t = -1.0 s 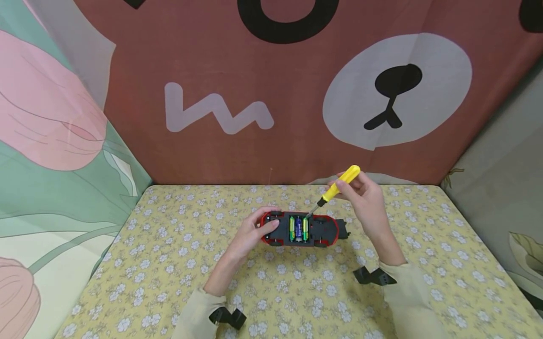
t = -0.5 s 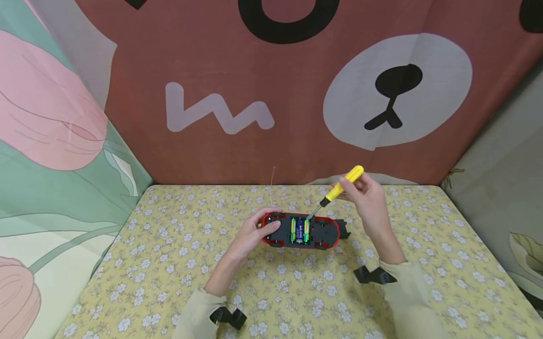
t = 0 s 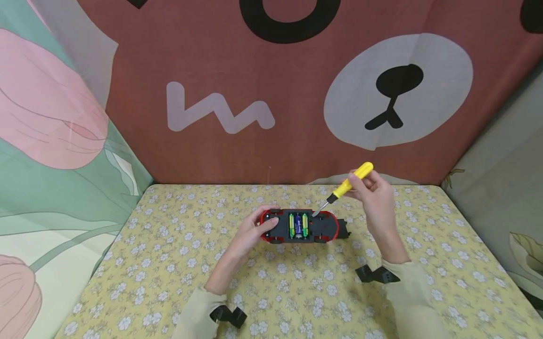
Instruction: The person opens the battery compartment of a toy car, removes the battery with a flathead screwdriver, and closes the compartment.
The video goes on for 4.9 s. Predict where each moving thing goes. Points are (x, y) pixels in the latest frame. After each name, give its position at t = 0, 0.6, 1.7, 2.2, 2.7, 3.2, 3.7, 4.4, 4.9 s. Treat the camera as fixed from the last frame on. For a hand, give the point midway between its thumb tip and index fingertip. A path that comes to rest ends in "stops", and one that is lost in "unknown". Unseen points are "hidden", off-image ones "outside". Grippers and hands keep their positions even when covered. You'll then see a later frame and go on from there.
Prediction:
yellow-handled screwdriver: hidden hidden (357, 202) (357, 207) (358, 214) (358, 219) (357, 222) stops
right hand: (351, 174) (364, 171) (363, 183) (362, 189) (362, 195) (360, 202) (360, 208) stops

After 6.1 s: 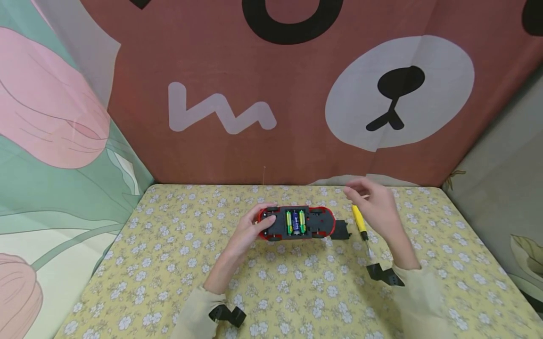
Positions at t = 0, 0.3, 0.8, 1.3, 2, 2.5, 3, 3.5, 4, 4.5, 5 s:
dark blue battery: (296, 222) (296, 222) (296, 223) (297, 226) (297, 231) (298, 232) stops
right hand: (346, 189) (332, 194) (312, 206) (298, 216) (293, 220) (292, 220) (292, 221) (295, 220) stops

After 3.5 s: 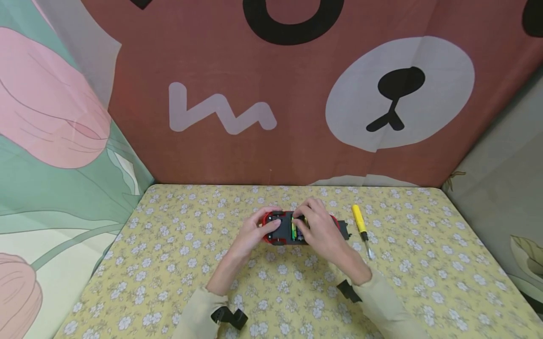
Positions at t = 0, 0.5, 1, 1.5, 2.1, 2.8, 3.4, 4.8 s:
green and yellow battery: (294, 229) (292, 226) (295, 230) (295, 230) (293, 227) (293, 226) (295, 221) (328, 202)
dark blue battery: (300, 235) (299, 232) (301, 236) (300, 235) (299, 234) (299, 232) (298, 229) (292, 219)
left hand: (283, 216) (281, 214) (284, 217) (284, 217) (282, 215) (280, 214) (279, 213) (273, 209)
right hand: (296, 221) (295, 220) (297, 221) (297, 221) (294, 223) (292, 222) (297, 214) (331, 188)

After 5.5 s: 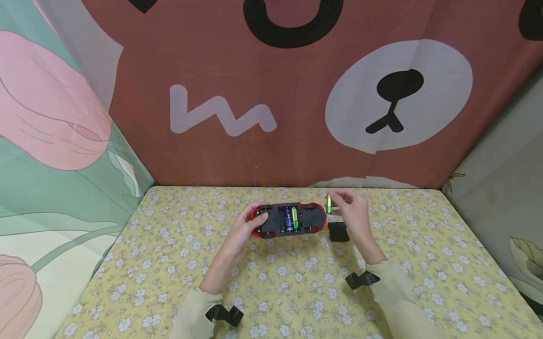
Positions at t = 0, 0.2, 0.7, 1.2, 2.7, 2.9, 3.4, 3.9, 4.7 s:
green and yellow battery: (328, 204) (328, 205) (327, 209) (322, 218) (317, 235) (317, 235) (320, 236) (320, 236) hidden
right hand: (332, 192) (331, 195) (330, 198) (321, 207) (317, 227) (318, 227) (330, 206) (336, 192) (298, 217)

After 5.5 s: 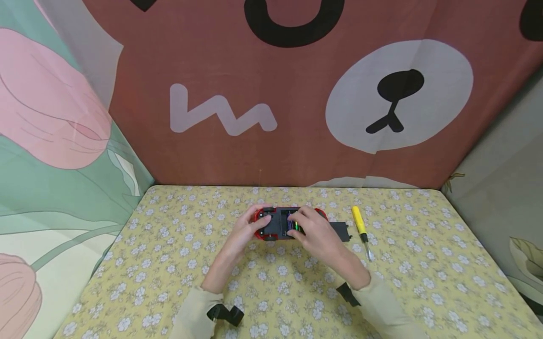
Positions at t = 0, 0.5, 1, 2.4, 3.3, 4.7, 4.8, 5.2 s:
dark blue battery: (290, 224) (290, 225) hidden hidden hidden (308, 208) (312, 206) (322, 202)
right hand: (290, 229) (290, 228) (289, 227) (284, 230) (288, 228) (308, 202) (314, 198) (324, 191)

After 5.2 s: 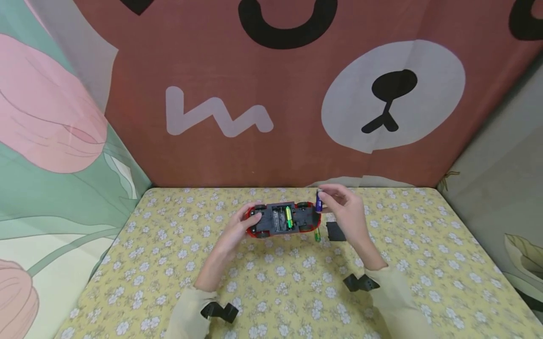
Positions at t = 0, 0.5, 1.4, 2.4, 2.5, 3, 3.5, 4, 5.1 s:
red toy car with black underside: (283, 219) (272, 219) (269, 218) (270, 219) (271, 219) (272, 220) (272, 220) (273, 221) (278, 225)
dark blue battery: (319, 202) (321, 202) (315, 217) (322, 230) stops
left hand: (264, 209) (254, 208) (251, 208) (252, 209) (253, 209) (253, 209) (254, 209) (255, 210) (262, 215)
right hand: (321, 191) (323, 191) (317, 208) (322, 223) (322, 224) (322, 226) (322, 227) (322, 225) (313, 203)

